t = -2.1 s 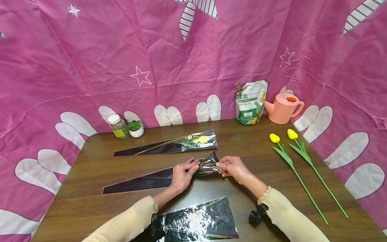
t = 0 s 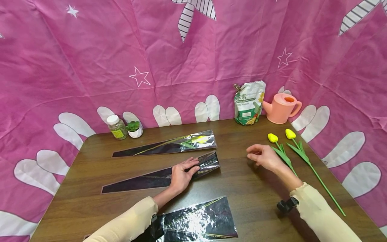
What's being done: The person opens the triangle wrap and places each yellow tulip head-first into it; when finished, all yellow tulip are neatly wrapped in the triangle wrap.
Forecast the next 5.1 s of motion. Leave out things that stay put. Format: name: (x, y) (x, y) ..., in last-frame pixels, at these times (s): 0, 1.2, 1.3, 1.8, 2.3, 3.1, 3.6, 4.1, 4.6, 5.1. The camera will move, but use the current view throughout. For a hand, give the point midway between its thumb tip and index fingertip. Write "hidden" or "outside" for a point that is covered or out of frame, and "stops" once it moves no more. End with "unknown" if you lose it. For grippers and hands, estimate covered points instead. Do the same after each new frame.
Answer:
yellow tulip with green stem: (294, 172) (291, 173) (290, 173) (283, 172) (279, 173) (271, 170) (264, 164) (261, 153) (261, 144) (248, 149)
right hand: (246, 154) (283, 154) (282, 154) (277, 153) (271, 151) (268, 148) (269, 144) (272, 139) (276, 134) (263, 139)

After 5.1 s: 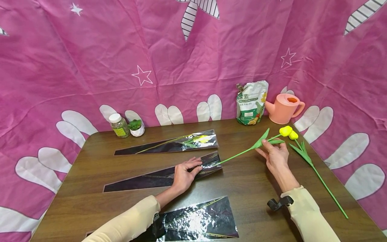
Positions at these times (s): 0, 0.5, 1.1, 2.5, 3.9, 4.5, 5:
yellow tulip with green stem: (250, 149) (242, 153) (235, 156) (224, 160) (210, 164) (206, 165) (203, 166)
right hand: (266, 140) (259, 142) (257, 145) (247, 150) (235, 155) (229, 156) (225, 159)

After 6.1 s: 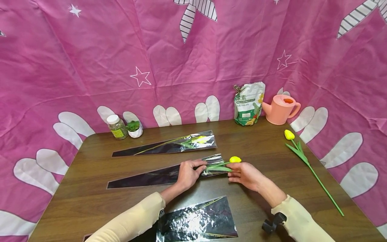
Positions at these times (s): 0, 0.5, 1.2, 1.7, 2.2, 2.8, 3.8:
yellow tulip with green stem: (201, 169) (202, 170) (196, 171) (191, 171) (187, 171) (180, 173) (172, 170)
right hand: (226, 167) (241, 161) (230, 163) (225, 164) (222, 164) (220, 161) (232, 159)

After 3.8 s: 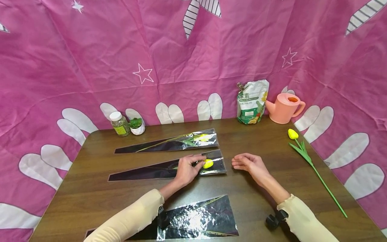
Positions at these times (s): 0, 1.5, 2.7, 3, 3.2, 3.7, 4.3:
black and clear triangle wrap: (172, 222) (171, 214) (174, 206) stops
left hand: (203, 160) (219, 212) (220, 196) (220, 194) (219, 193) stops
right hand: (234, 158) (241, 182) (238, 187) (235, 186) (234, 185) (233, 186) (233, 183)

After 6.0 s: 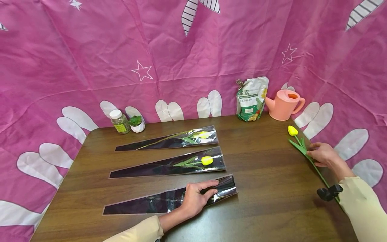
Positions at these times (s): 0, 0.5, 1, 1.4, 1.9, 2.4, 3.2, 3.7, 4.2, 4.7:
yellow tulip with green stem: hidden hidden hidden (299, 171) (287, 172) (285, 171) (280, 160) (273, 160) (261, 166) (254, 169)

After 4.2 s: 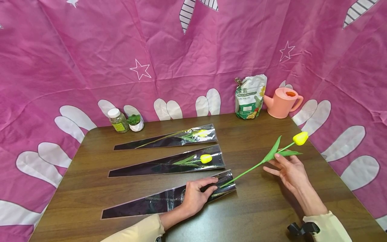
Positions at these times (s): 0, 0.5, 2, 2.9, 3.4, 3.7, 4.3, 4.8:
yellow tulip with green stem: (259, 163) (253, 167) (238, 177) (225, 183) (219, 185) (216, 186) (217, 187) (213, 188)
right hand: (277, 153) (272, 155) (265, 164) (255, 173) (249, 175) (246, 177) (250, 175) (250, 175)

